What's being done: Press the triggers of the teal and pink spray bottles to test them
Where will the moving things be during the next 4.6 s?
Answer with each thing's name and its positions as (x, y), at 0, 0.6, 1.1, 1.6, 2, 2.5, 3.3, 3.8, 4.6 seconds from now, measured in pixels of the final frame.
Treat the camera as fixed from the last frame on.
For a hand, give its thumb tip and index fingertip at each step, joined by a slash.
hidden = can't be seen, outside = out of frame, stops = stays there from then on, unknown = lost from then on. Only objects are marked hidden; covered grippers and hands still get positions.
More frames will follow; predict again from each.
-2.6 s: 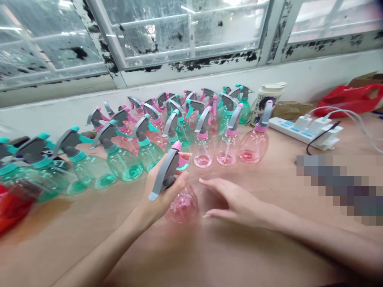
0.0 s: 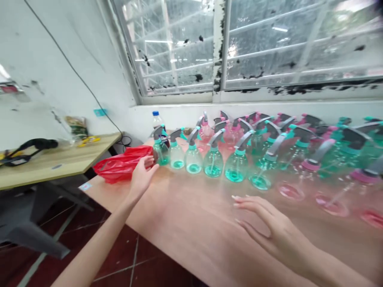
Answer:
teal spray bottle: (162, 149) (161, 151) (176, 181) (288, 225) (311, 229) (315, 221) (315, 220) (314, 219) (317, 220)
left hand: (159, 164)/(155, 157) (160, 141)/(156, 139) (179, 171)/(170, 169) (311, 230)/(287, 214) (352, 235)/(333, 188) (332, 208)/(341, 192) (333, 209)/(344, 206) (328, 208)/(341, 195) (336, 209)/(338, 208)
right hand: (246, 221)/(238, 210) (219, 240)/(211, 238) (226, 231)/(223, 213) (282, 261)/(282, 204) (309, 265)/(294, 205) (315, 260)/(290, 212) (309, 230)/(291, 213) stops

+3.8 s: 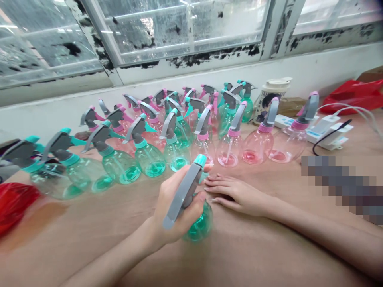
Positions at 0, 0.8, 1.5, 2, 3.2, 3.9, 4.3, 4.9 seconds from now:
left hand: (202, 191)/(211, 172) (209, 188)/(209, 187) (214, 196)/(214, 170) (208, 193)/(211, 178) (212, 195)/(210, 172) (206, 191)/(212, 170) (205, 192)/(210, 170) unknown

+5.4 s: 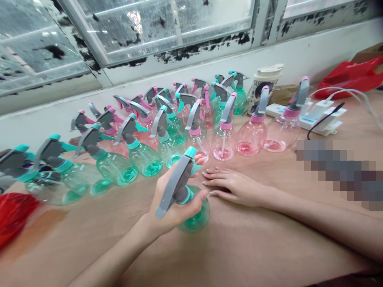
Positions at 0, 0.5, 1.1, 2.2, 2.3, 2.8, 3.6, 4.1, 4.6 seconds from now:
teal spray bottle: (190, 200) (189, 204) (84, 274) (0, 216) (3, 214) outside outside outside (18, 202)
teal spray bottle: (43, 182) (43, 182) (43, 182) (43, 182) (43, 182) (43, 182) (21, 221) (35, 269) (77, 244)
left hand: (205, 188)/(203, 164) (203, 188)/(193, 162) (110, 235)/(115, 219) (9, 191)/(18, 187) (14, 190)/(20, 186) outside outside/(35, 218) outside (37, 199)/(11, 195)
right hand: (212, 195)/(202, 185) (212, 194)/(202, 186) (212, 197)/(205, 187) (137, 236)/(129, 227) (106, 246)/(100, 237) (70, 237)/(61, 231) (9, 254)/(25, 224) outside/(36, 245) (61, 274)/(81, 225)

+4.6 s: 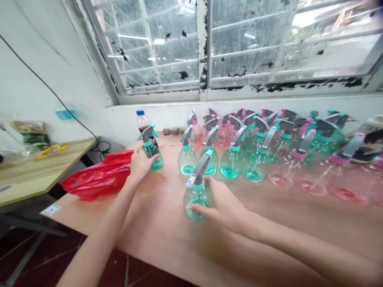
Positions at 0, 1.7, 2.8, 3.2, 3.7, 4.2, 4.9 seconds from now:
teal spray bottle: (197, 194) (259, 195) (292, 209) (290, 203) (295, 203) stops
left hand: (157, 155)/(147, 147) (197, 164)/(178, 148) (313, 193)/(322, 176) (309, 190)/(311, 186) (315, 189)/(324, 177) (326, 200)/(318, 174) (321, 194)/(320, 177)
right hand: (191, 207)/(197, 182) (256, 206)/(261, 183) (309, 221)/(294, 203) stops

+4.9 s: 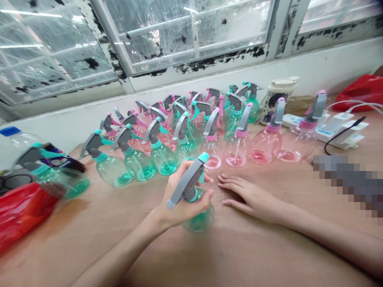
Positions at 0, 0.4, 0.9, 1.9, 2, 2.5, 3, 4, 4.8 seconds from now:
left hand: (210, 189)/(206, 172) (212, 196)/(206, 163) (213, 195)/(206, 162) (210, 191)/(204, 162) (208, 190)/(205, 163) (207, 191)/(204, 164) (206, 190)/(202, 168) (206, 190)/(217, 169) (207, 190)/(211, 168)

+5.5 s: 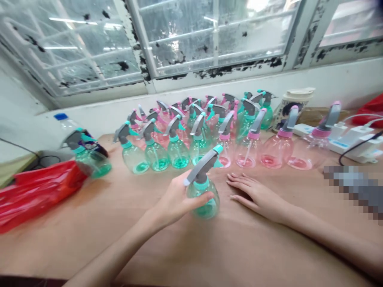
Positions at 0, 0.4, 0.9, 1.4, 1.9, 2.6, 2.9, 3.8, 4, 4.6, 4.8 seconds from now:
teal spray bottle: (202, 191) (123, 198) (106, 170) (113, 162) (111, 154) stops
teal spray bottle: (133, 154) (133, 154) (133, 154) (133, 154) (133, 154) (129, 166) (135, 192) (225, 198) (225, 195) (225, 188) (225, 188)
left hand: (211, 194)/(209, 176) (127, 193)/(126, 185) (109, 164)/(102, 162) (115, 154)/(110, 154) (103, 157)/(93, 150) (132, 159)/(125, 157) (140, 185)/(131, 180) (239, 200)/(223, 164) (246, 194)/(238, 156) (236, 177)/(240, 161) (234, 177)/(236, 171)
right hand: (232, 198)/(225, 183) (216, 206)/(212, 192) (167, 213)/(164, 202) (167, 212)/(163, 201) (167, 211)/(163, 200) (166, 211)/(163, 200) (183, 211)/(179, 198) (237, 197)/(225, 187) (232, 195)/(220, 187) stops

